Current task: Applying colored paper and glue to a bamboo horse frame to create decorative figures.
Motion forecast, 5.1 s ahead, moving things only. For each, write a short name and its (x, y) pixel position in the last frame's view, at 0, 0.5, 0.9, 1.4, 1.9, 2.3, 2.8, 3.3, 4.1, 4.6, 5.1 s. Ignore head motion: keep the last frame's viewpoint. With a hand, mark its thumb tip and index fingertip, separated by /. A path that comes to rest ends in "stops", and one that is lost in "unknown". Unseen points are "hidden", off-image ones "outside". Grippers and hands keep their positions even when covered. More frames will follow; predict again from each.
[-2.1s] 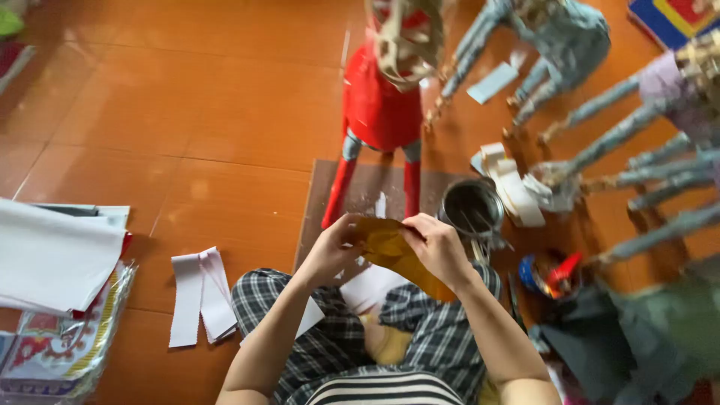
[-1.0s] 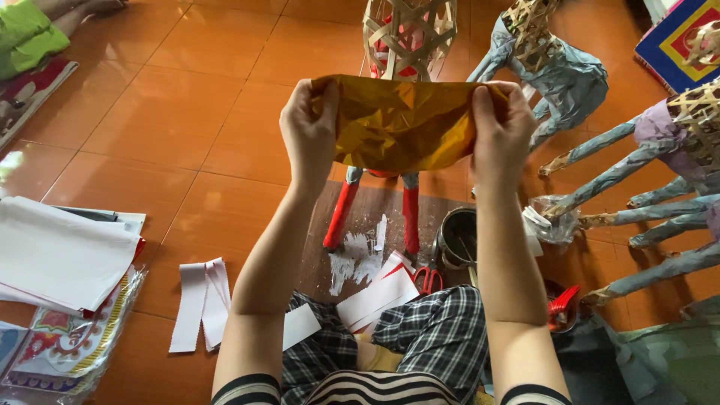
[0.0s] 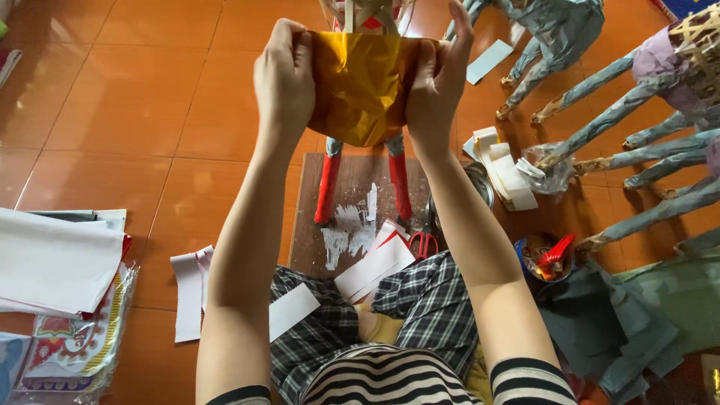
gold foil sheet: (362, 85) (369, 71) (367, 81) (364, 70) (353, 56) (292, 40) (283, 97) (295, 159) (297, 209) (302, 218) (307, 214)
red papered bamboo horse: (366, 73) (367, 84) (364, 91) (361, 90) (354, 85) (316, 78) (269, 96) (262, 128) (259, 169) (262, 174) (261, 163)
left hand: (304, 31)/(304, 35) (336, 46)/(346, 32) (327, 36)/(312, 22) (366, 25)/(356, 8) outside outside (224, 94)/(220, 87) (243, 163)/(237, 148) (252, 225)/(267, 195) (252, 234)/(253, 203) (253, 232)/(257, 200)
right hand: (425, 42)/(454, 3) (386, 43)/(417, 10) (408, 45)/(413, 10) (404, 30)/outside outside (354, 20)/(349, 4) (314, 134)/(330, 135) (326, 152)/(334, 144) (328, 225)/(336, 176) (324, 239)/(325, 188) (348, 259)/(335, 247)

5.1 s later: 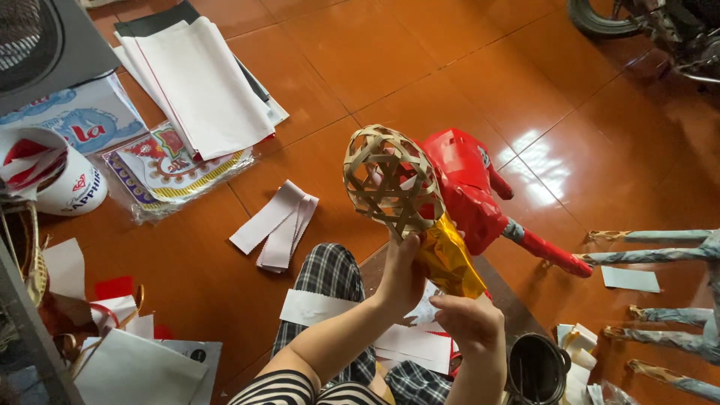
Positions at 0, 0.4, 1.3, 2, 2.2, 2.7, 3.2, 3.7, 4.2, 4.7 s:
gold foil sheet: (450, 259) (448, 259) (459, 256) (468, 249) (472, 247) (469, 237) (481, 250) (486, 250) (488, 259) (460, 228)
red papered bamboo horse: (452, 186) (455, 192) (459, 192) (481, 189) (494, 187) (492, 184) (481, 196) (473, 188) (478, 195) (480, 187)
left hand: (411, 237)/(425, 209) (411, 238)/(423, 212) (430, 248)/(425, 215) (429, 242)/(449, 220) (431, 241)/(454, 221) (428, 228)/(460, 215) (444, 245)/(440, 219) (457, 241)/(446, 206) (463, 252)/(449, 212) (423, 213)/(457, 207)
right hand: (437, 318)/(438, 300) (443, 300)/(440, 292) (459, 273)/(470, 260) (464, 259)/(480, 242) (467, 255)/(491, 255) (433, 300)/(442, 278) (489, 315)/(462, 294) (514, 310)/(486, 287) (483, 281)/(477, 266) (461, 250)/(462, 239)

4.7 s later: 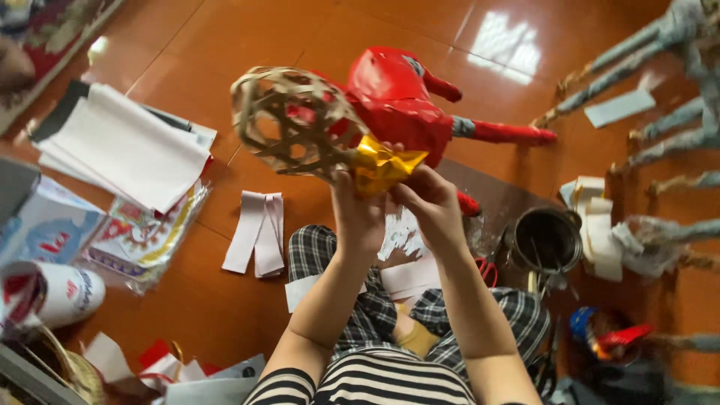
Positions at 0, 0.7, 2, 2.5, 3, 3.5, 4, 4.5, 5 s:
gold foil sheet: (385, 165) (380, 162) (378, 156) (391, 161) (396, 167) (399, 163) (400, 166) (404, 163) (412, 161)
red papered bamboo horse: (382, 115) (395, 109) (365, 113) (363, 121) (371, 124) (377, 122) (373, 123) (373, 119) (378, 113)
left hand: (335, 172)/(370, 146) (333, 167)/(357, 138) (344, 164)/(346, 134) (361, 170)/(359, 146) (367, 172)/(358, 146) (371, 173)/(361, 149) (369, 173)/(361, 147) (375, 171)/(366, 150) (385, 172)/(368, 147)
right hand: (399, 185)/(397, 173) (388, 169)/(401, 157) (404, 165)/(415, 158) (413, 169)/(422, 168) (415, 175)/(425, 176) (418, 174)/(430, 175) (419, 177)/(429, 178) (422, 179)/(427, 177) (423, 185)/(430, 178)

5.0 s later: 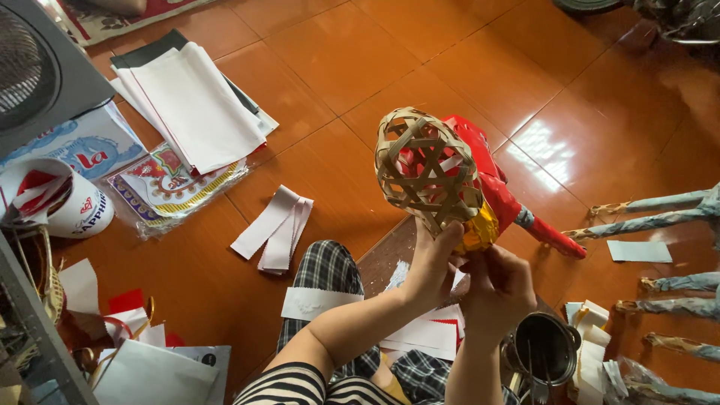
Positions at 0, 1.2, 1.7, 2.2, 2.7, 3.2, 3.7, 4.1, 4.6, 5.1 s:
gold foil sheet: (479, 228) (479, 237) (481, 244) (478, 247) (480, 245) (479, 246) (482, 244) (482, 245) (478, 246) (479, 176)
red papered bamboo horse: (467, 174) (459, 185) (459, 186) (455, 188) (457, 189) (457, 184) (461, 180) (461, 180) (462, 182) (474, 160)
left hand: (455, 228)/(441, 198) (459, 239)/(436, 200) (463, 244)/(444, 206) (459, 244)/(444, 206) (460, 242)/(445, 206) (456, 242)/(442, 205) (460, 241)/(443, 204) (459, 242)/(444, 205) (460, 243)/(443, 204) (463, 162)/(457, 144)
right hand: (479, 253)/(489, 251) (468, 230)/(505, 209) (466, 231)/(498, 201) (462, 233)/(490, 204) (495, 225)/(485, 203) (478, 224)/(495, 197) (497, 219)/(492, 195) (486, 221)/(490, 196) (469, 230)/(512, 202) (495, 231)/(545, 202)

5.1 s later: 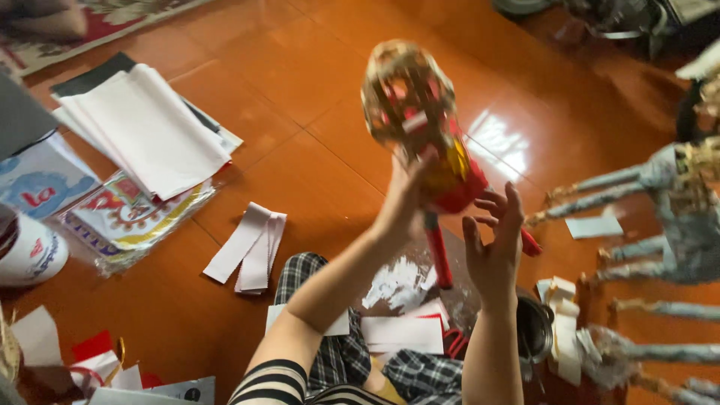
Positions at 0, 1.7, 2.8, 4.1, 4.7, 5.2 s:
gold foil sheet: (446, 166) (544, 212) (537, 224) (530, 218) (535, 222) (565, 197)
red papered bamboo horse: (439, 152) hidden (533, 185) (526, 184) (521, 178) (539, 181)
left hand: (429, 155)/(422, 139) (490, 175)/(500, 138) (509, 227)/(500, 214) (513, 221)/(529, 216) (503, 224)/(515, 195) (515, 212)/(517, 172)

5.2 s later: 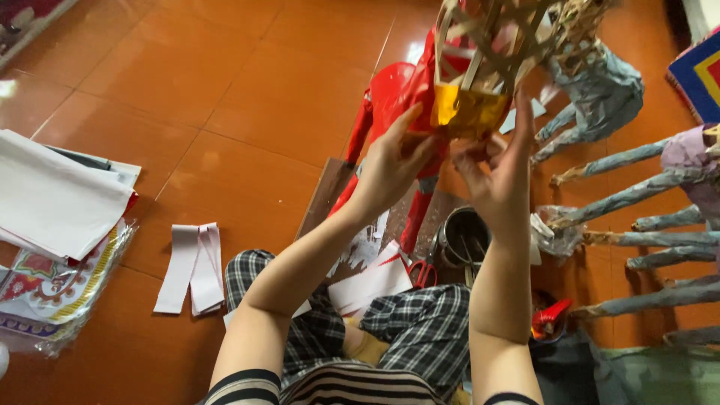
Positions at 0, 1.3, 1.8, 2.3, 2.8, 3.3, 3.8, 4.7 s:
gold foil sheet: (470, 110) (492, 156) (481, 128) (468, 119) stops
red papered bamboo horse: (425, 107) (403, 132) (390, 138) (404, 124) stops
white paper strip with glue: (270, 314) (270, 314) (270, 314) (270, 314) (270, 314) (270, 314) (255, 274) (466, 177)
left hand: (432, 144)/(421, 104) (360, 223)/(356, 208) (354, 226)/(347, 207) (342, 267)/(334, 254) (309, 275)/(307, 261) (241, 273)/(238, 269) (305, 321)/(313, 316) (388, 165)/(408, 158)
right hand: (458, 154)/(519, 98) (418, 225)/(424, 212) (415, 225)/(424, 215) (410, 258)/(417, 250) (503, 269)/(588, 259) (317, 292)/(313, 282) (296, 282)/(298, 280) (449, 176)/(424, 159)

